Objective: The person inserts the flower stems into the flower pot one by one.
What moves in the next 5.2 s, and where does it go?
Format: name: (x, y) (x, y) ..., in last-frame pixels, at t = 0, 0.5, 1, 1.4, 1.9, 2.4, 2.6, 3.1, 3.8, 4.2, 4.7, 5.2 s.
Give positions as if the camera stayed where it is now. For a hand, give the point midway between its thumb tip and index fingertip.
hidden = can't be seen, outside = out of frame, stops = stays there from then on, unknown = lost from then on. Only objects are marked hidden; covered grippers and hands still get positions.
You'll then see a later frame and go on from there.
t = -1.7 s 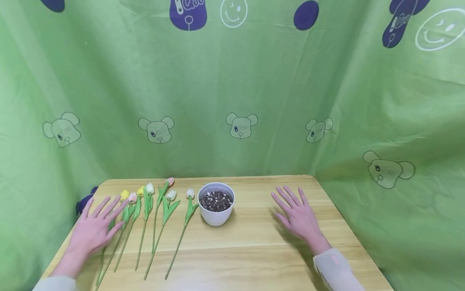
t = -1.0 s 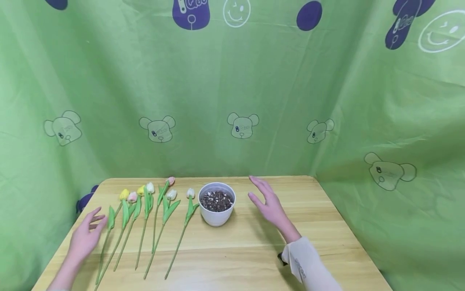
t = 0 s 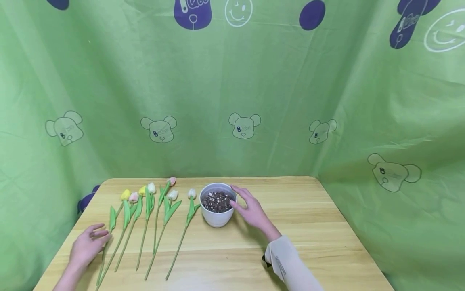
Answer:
yellow artificial tulip: (112, 228) (111, 228) (109, 229) (109, 229) (115, 222) (126, 212) (131, 209) (149, 198) (176, 181) (191, 169) (203, 159) (210, 156)
left hand: (121, 227) (122, 231) (121, 232) (122, 235) (126, 227) (139, 217) (143, 214) (161, 206) (190, 190) (205, 179) (218, 168) (223, 165)

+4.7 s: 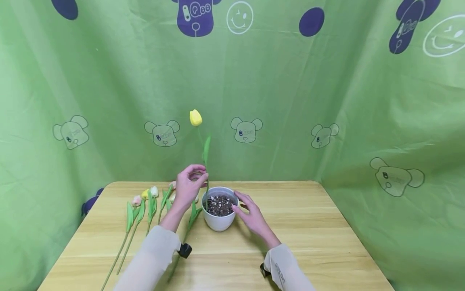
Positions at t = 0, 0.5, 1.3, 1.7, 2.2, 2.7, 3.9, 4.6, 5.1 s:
yellow artificial tulip: (205, 162) (212, 159) (218, 162) (219, 164) (220, 167) (222, 167) (221, 166) (225, 167) (229, 166)
left hand: (219, 171) (225, 169) (231, 169) (232, 170) (232, 172) (234, 172) (234, 173) (239, 173) (242, 175)

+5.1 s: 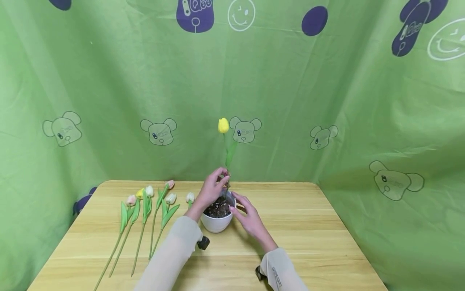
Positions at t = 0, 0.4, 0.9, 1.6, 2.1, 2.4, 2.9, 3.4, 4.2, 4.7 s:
left hand: (241, 176) (242, 179) (243, 181) (242, 182) (241, 182) (241, 181) (240, 181) (239, 179) (237, 177) (221, 176)

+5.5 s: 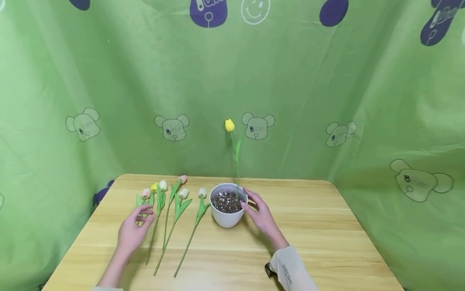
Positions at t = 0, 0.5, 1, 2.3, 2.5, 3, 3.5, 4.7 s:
pale pink artificial tulip: (139, 212) (139, 212) (139, 212) (137, 224) (138, 223) (149, 217) (175, 208) (210, 163)
left hand: (167, 209) (141, 234) (144, 237) (144, 240) (145, 238) (155, 232) (181, 225) (221, 182)

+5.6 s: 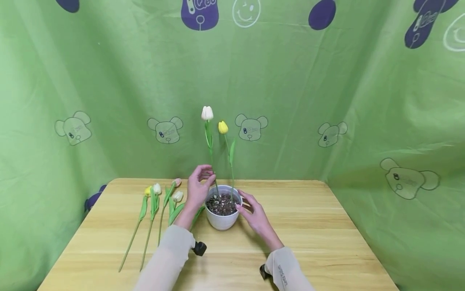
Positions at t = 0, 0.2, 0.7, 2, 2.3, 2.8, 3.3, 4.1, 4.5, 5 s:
pale pink artificial tulip: (211, 156) (213, 157) (219, 158) (221, 160) (221, 160) (222, 161) (222, 161) (220, 160) stops

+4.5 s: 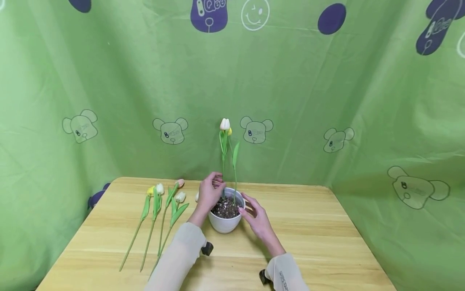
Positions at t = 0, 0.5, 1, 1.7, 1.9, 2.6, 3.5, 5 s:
yellow artificial tulip: (142, 221) (142, 221) (142, 221) (142, 221) (142, 221) (142, 221) (148, 222) (155, 207)
left hand: (236, 179) (234, 178) (214, 186) (167, 206) (159, 212) (147, 227) (150, 232) (158, 221)

